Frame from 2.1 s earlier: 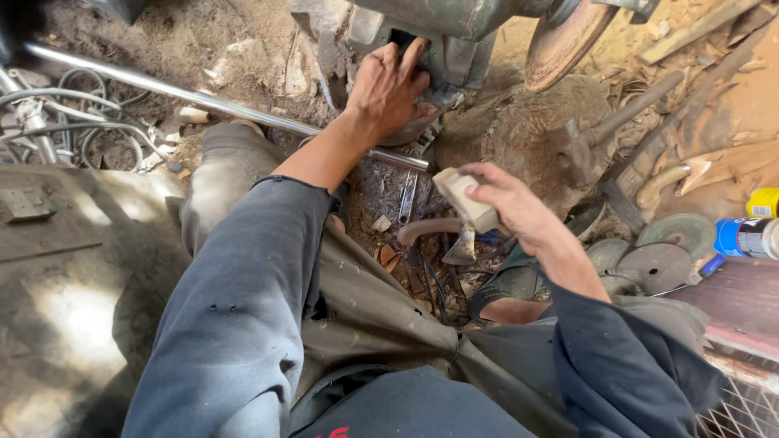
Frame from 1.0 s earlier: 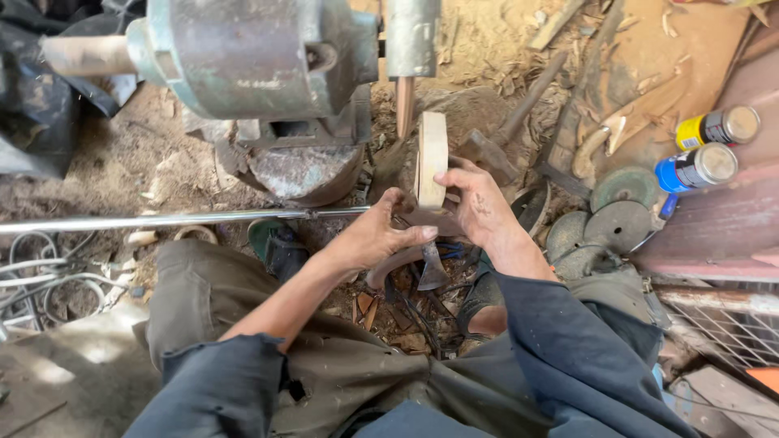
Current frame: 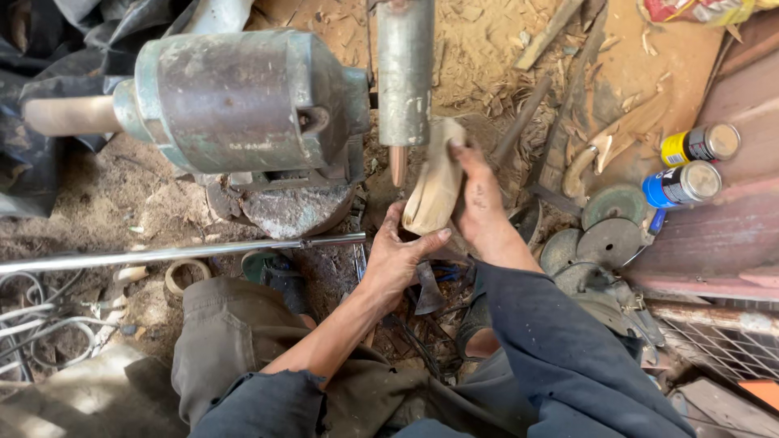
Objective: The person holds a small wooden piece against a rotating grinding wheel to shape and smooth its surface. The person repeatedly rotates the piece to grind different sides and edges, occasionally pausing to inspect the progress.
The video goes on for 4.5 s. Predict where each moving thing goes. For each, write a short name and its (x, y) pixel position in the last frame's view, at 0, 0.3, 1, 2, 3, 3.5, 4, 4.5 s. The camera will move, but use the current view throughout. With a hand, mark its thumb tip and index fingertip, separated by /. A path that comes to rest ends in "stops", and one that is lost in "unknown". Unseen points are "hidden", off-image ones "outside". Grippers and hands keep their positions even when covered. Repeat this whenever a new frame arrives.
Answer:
curved pale wooden piece: (436, 178) (461, 186) (427, 148) (432, 154) (412, 169) (415, 163) (415, 174) (413, 189)
left hand: (442, 233)/(414, 200) (430, 230)/(414, 198) (424, 194)/(420, 185) (432, 197)/(423, 185) (445, 221)/(425, 197) (445, 192)/(437, 189) (446, 221)/(430, 198) (448, 243)/(429, 214)
right hand: (451, 145)/(455, 130) (499, 166)/(495, 149) (455, 119)/(431, 111) (448, 121)/(456, 94) (428, 121)/(423, 108) (434, 104)/(430, 100) (426, 123)/(423, 107) (422, 144)/(419, 124)

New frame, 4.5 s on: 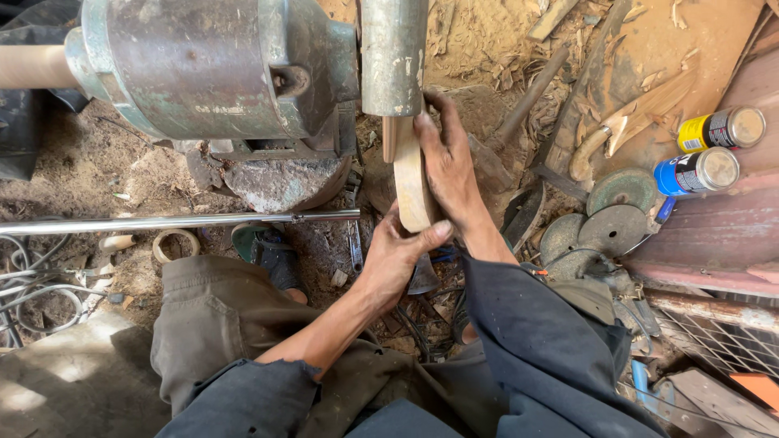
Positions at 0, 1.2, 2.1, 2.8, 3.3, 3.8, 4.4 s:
curved pale wooden piece: (411, 170) (422, 148) (415, 177) (414, 165) (415, 159) (417, 156) (421, 152)
left hand: (446, 231)/(429, 197) (447, 168)/(434, 171) (447, 241)/(432, 204) (443, 217)/(432, 189) (440, 196)/(431, 180) (445, 190)/(433, 175) (444, 171)/(431, 170)
right hand: (423, 121)/(421, 98) (454, 73)/(450, 77) (426, 129)/(424, 106) (430, 111)/(430, 88) (433, 95)/(433, 85) (425, 100)/(438, 86) (456, 87)/(450, 95)

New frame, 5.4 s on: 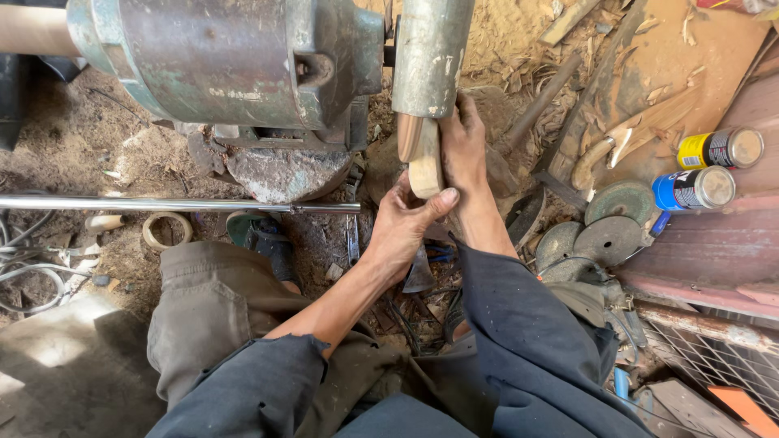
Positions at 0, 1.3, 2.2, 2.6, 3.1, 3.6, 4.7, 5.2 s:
curved pale wooden piece: (426, 148) (431, 143) (439, 200) (434, 172) (438, 169) (437, 171) (436, 182) (330, 280)
left hand: (452, 198)/(435, 171) (451, 173)/(442, 162) (435, 217)/(422, 186) (455, 198)/(433, 169) (467, 198)/(454, 182) (468, 200)/(463, 188) (462, 219)/(457, 214) (366, 305)/(374, 301)
right hand: (442, 104)/(442, 90) (459, 93)/(442, 103) (466, 181)/(445, 166) (455, 165)/(447, 143) (455, 156)/(448, 138) (448, 149)/(442, 138) (447, 145)/(453, 144) (331, 245)/(344, 221)

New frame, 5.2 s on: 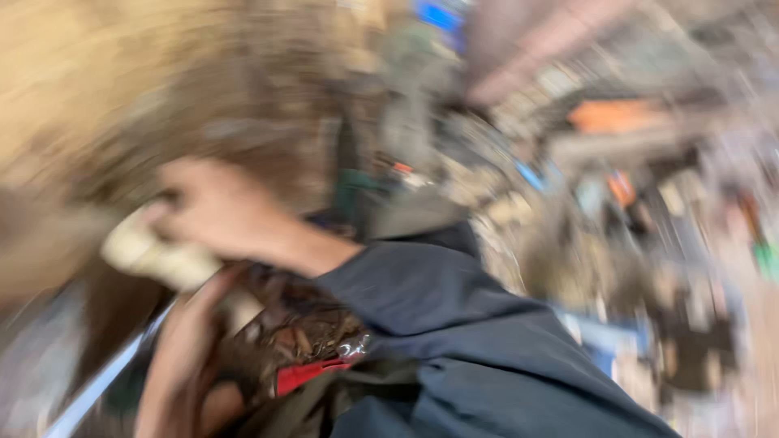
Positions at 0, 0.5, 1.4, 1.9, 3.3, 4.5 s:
curved pale wooden piece: (170, 259) (331, 364) outside (493, 436) (619, 376) (645, 299)
blue electric table fan: (612, 371) (612, 371) outside outside hidden (734, 414)
left hand: (232, 268)/(248, 261) (369, 426)/(363, 399) outside outside (648, 424)/(620, 409) (660, 318)/(649, 322)
right hand: (140, 218)/(154, 186) (717, 419)/(718, 419) outside outside unknown

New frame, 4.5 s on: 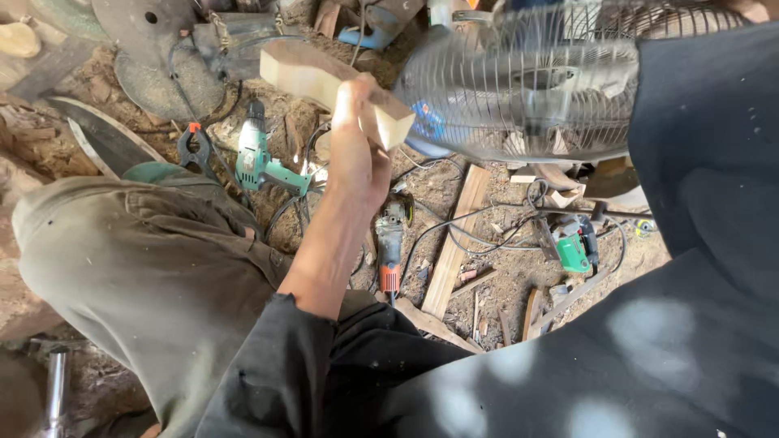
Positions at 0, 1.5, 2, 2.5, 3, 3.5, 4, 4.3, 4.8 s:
curved pale wooden piece: (333, 90) (339, 207) (117, 343) outside outside outside outside outside outside
blue electric table fan: (523, 91) (332, 286) (332, 286) (332, 286) hidden hidden hidden hidden hidden
left hand: (362, 91)/(378, 98) (371, 223)/(368, 216) (171, 400)/(143, 365) outside outside outside outside outside outside
right hand: (555, 50)/(562, 52) (614, 48)/(567, 49) (257, 154)/(232, 86) outside outside outside outside outside outside

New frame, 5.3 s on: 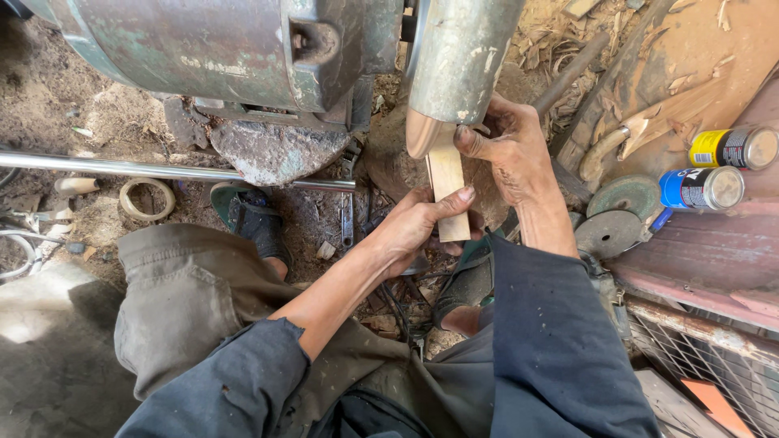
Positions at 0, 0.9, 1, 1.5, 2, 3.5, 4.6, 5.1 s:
curved pale wooden piece: (448, 176) (441, 174) (441, 177) (434, 174) (429, 176) (453, 212) (448, 185) (439, 166)
left hand: (467, 190)/(471, 203) (464, 197)/(469, 208) (463, 197)/(467, 212) (453, 196)/(452, 220) (444, 186)/(445, 211) (447, 251)/(443, 221) (438, 237)/(422, 195) (442, 217)/(422, 166)
right hand: (457, 139)/(454, 105) (448, 150)/(448, 96) (448, 147)/(448, 99) (449, 137)/(452, 105) (451, 129)/(455, 100) (493, 208)/(482, 192) (485, 200)/(499, 150) (458, 181)/(468, 118)

